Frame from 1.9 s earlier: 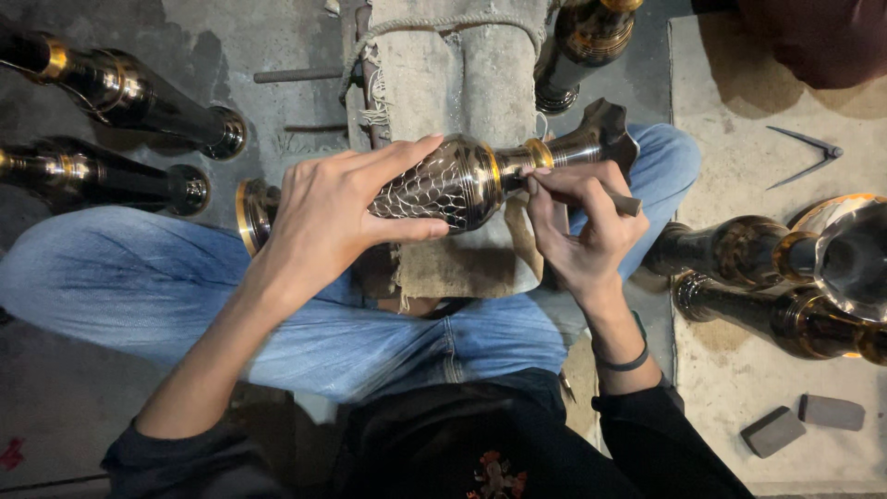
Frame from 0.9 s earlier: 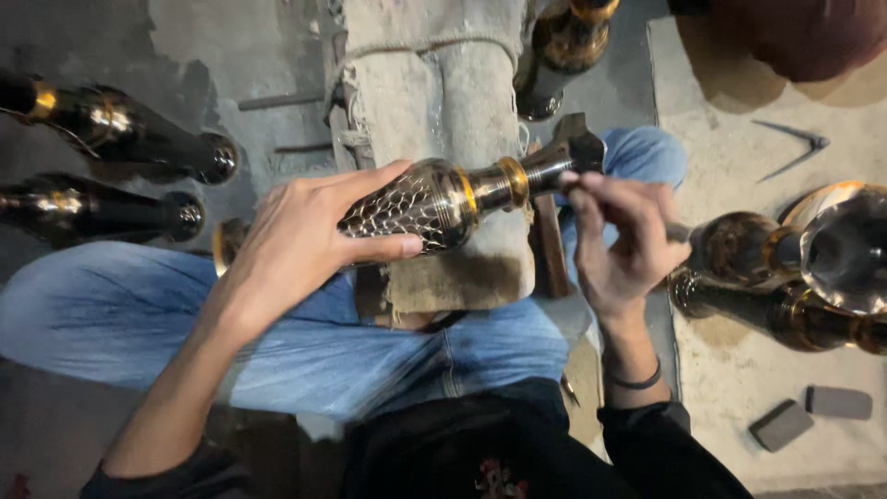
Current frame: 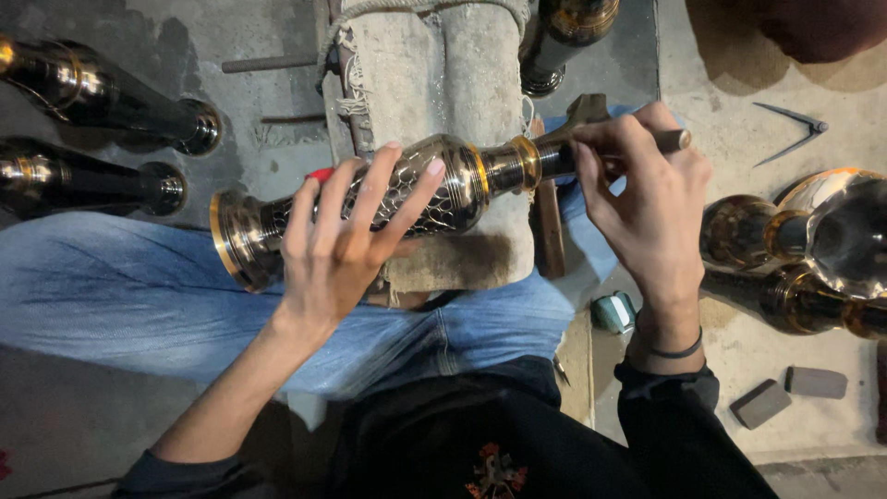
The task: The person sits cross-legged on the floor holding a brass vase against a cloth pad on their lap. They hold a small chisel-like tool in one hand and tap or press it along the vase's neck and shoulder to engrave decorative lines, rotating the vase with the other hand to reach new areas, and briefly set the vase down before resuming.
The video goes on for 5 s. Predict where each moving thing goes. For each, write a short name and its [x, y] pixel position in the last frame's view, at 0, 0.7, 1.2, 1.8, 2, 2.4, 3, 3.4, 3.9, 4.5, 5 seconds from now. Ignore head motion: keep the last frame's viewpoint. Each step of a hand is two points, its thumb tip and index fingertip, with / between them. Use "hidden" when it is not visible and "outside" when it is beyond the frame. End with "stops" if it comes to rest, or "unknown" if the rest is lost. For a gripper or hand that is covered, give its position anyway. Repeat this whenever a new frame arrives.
small metal engraving chisel: [644, 143] [650, 151] [648, 170] [644, 176] [645, 181] [640, 163] [637, 166] [640, 173] [637, 181] [636, 175] [632, 181]
left hand: [414, 247]/[439, 167] [415, 245]/[439, 154] [431, 251]/[428, 139] [430, 255]/[418, 131] [439, 245]/[421, 111] [433, 224]/[440, 161] [441, 224]/[439, 142] [438, 231]/[438, 137] [440, 233]/[426, 123] [442, 234]/[440, 170] [436, 225]/[439, 156]
right hand: [577, 147]/[585, 135] [581, 155]/[590, 148] [584, 164]/[591, 152] [584, 167]/[590, 154] [584, 169]/[590, 160] [581, 153]/[587, 140] [580, 161]/[583, 143] [580, 164]/[584, 147] [580, 167]/[587, 153] [580, 161]/[585, 146] [575, 172]/[581, 151]

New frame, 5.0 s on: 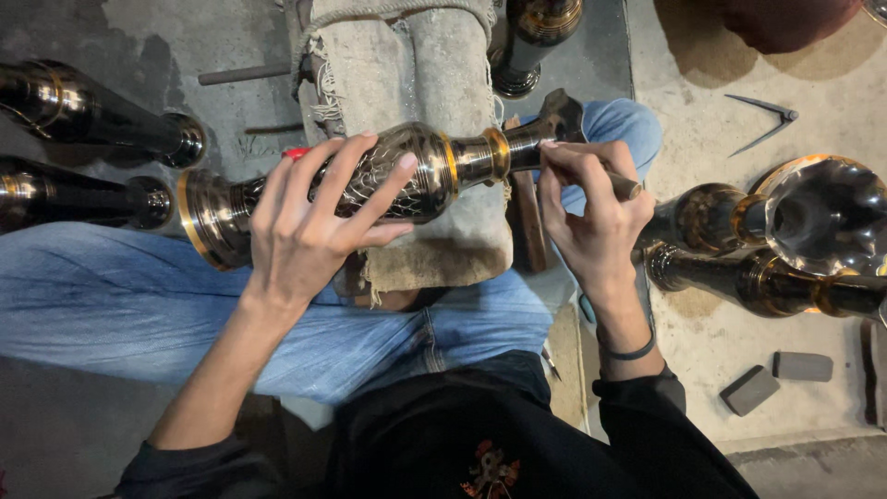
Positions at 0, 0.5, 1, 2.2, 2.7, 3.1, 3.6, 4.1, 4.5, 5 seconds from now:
small metal engraving chisel: [601, 173] [602, 182] [601, 166] [607, 179] [605, 164] [605, 182] [601, 186] [593, 220] hidden hidden
left hand: [417, 224]/[414, 156] [410, 231]/[402, 139] [419, 217]/[406, 144] [426, 234]/[393, 138] [415, 227]/[388, 126] [419, 216]/[384, 123] stops
right hand: [548, 167]/[551, 146] [546, 168]/[549, 152] [549, 156]/[550, 143] [551, 170]/[553, 153] [554, 155]/[553, 138] [554, 167]/[555, 147] [550, 161]/[552, 152] [537, 194]/[543, 186] [515, 492]/[515, 477] outside

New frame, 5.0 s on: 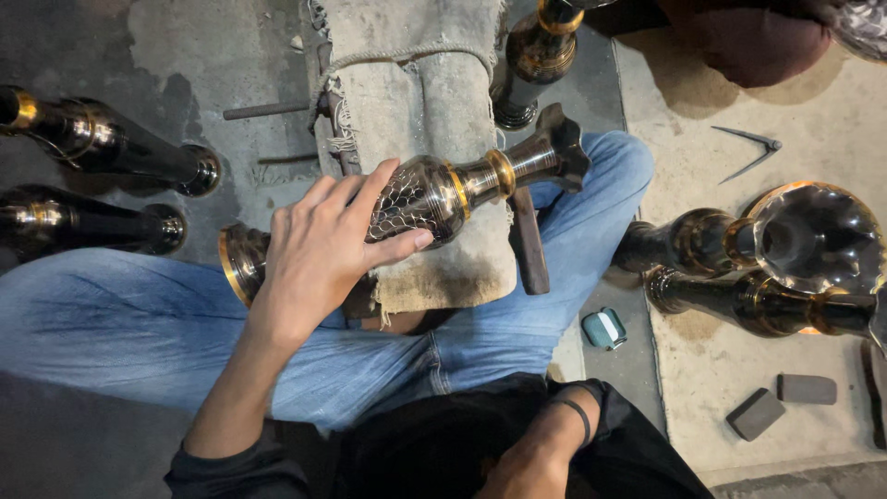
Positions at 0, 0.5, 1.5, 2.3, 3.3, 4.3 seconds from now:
black and gold engraved brass vase: [405, 208] [406, 209] [415, 242] [419, 243] [546, 212] [563, 390]
small metal engraving chisel: hidden hidden [549, 289] [542, 255] hidden [472, 255]
left hand: [429, 242]/[391, 160] [430, 247]/[389, 163] [440, 287]/[412, 204] [411, 266]/[417, 203] [556, 273]/[548, 221] [538, 407]/[582, 371]
right hand: outside outside [520, 303]/[527, 290] [514, 248]/[501, 220] [501, 234]/[518, 214] [460, 240]/[459, 235]

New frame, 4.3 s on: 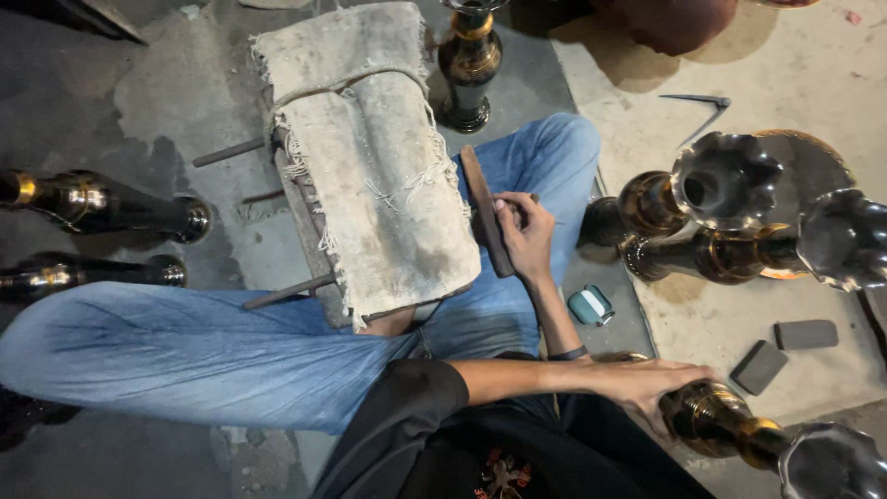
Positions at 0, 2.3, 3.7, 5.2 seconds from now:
black and gold engraved brass vase: [28, 416] outside outside [350, 204]
small metal engraving chisel: [518, 207] [517, 186] [542, 178] [481, 127]
left hand: [683, 459]/[755, 382] outside outside [362, 242]/[333, 139]
right hand: [493, 183]/[490, 177] [483, 170]/[479, 168] [512, 168]/[507, 162] [433, 141]/[446, 80]

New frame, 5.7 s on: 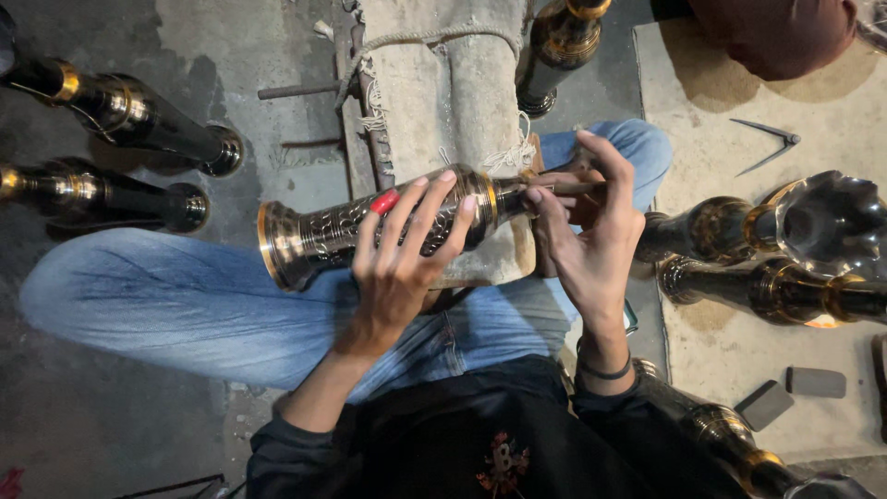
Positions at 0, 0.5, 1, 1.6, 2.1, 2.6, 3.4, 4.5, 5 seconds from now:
small metal engraving chisel: [575, 189] [580, 188] [582, 185] [579, 190] [586, 206] [625, 214] [577, 163] [581, 181] [579, 192]
left hand: [444, 224]/[470, 198] [452, 223]/[472, 204] [444, 220]/[470, 192] [448, 247]/[465, 188] [451, 259]/[464, 181] [478, 262]/[466, 163] [471, 245]/[469, 182] [475, 242]/[466, 173] [478, 246]/[463, 170]
right hand: [539, 187]/[585, 136] [527, 186]/[543, 162] [529, 192]/[537, 185] [526, 190]/[536, 185] [531, 200]/[539, 195] [568, 207]/[583, 198] [524, 173]/[532, 148] [527, 182]/[532, 175] [526, 190]/[532, 183]

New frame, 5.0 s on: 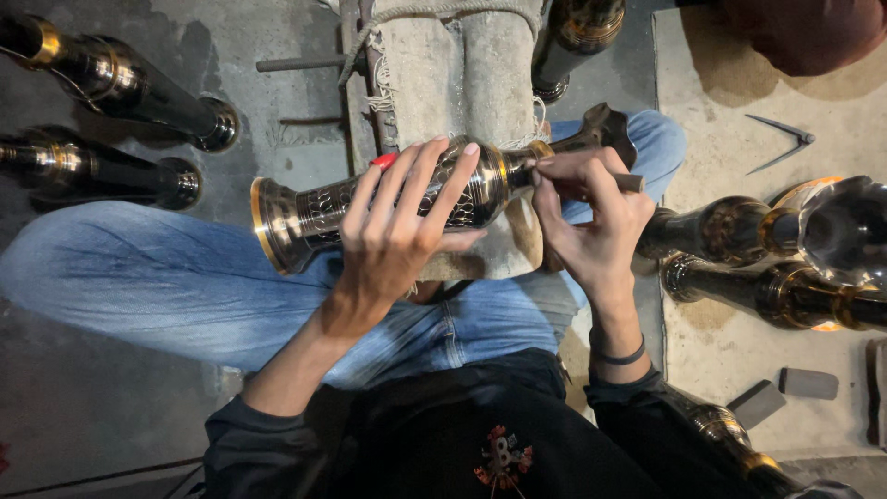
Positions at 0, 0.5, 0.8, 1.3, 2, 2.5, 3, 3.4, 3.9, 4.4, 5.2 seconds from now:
black and gold engraved brass vase: [437, 193] [439, 175] [443, 175] [439, 181] [439, 181] [447, 174] [452, 211] [453, 214] [454, 220] [453, 213] [450, 214]
small metal engraving chisel: [599, 177] [603, 168] [606, 163] [599, 160] [601, 171] [609, 192] [626, 185] [610, 198] [615, 212] [608, 205] [604, 221]
left hand: [484, 232]/[473, 147] [485, 225]/[462, 115] [490, 227]/[469, 114] [495, 232]/[470, 127] [489, 234]/[467, 120] [497, 223]/[474, 112] [499, 252]/[485, 159] [507, 245]/[483, 169] [498, 251]/[485, 188] [508, 251]/[482, 170] [507, 254]/[471, 157]
right hand: [540, 174]/[547, 166] [542, 157]/[553, 151] [543, 151]/[554, 147] [540, 156]/[548, 148] [545, 167]/[552, 166] [551, 184]/[563, 181] [575, 180]/[584, 157] [596, 201]/[608, 180] [558, 207]/[566, 188] [556, 200]/[557, 186] [550, 209]/[554, 204]

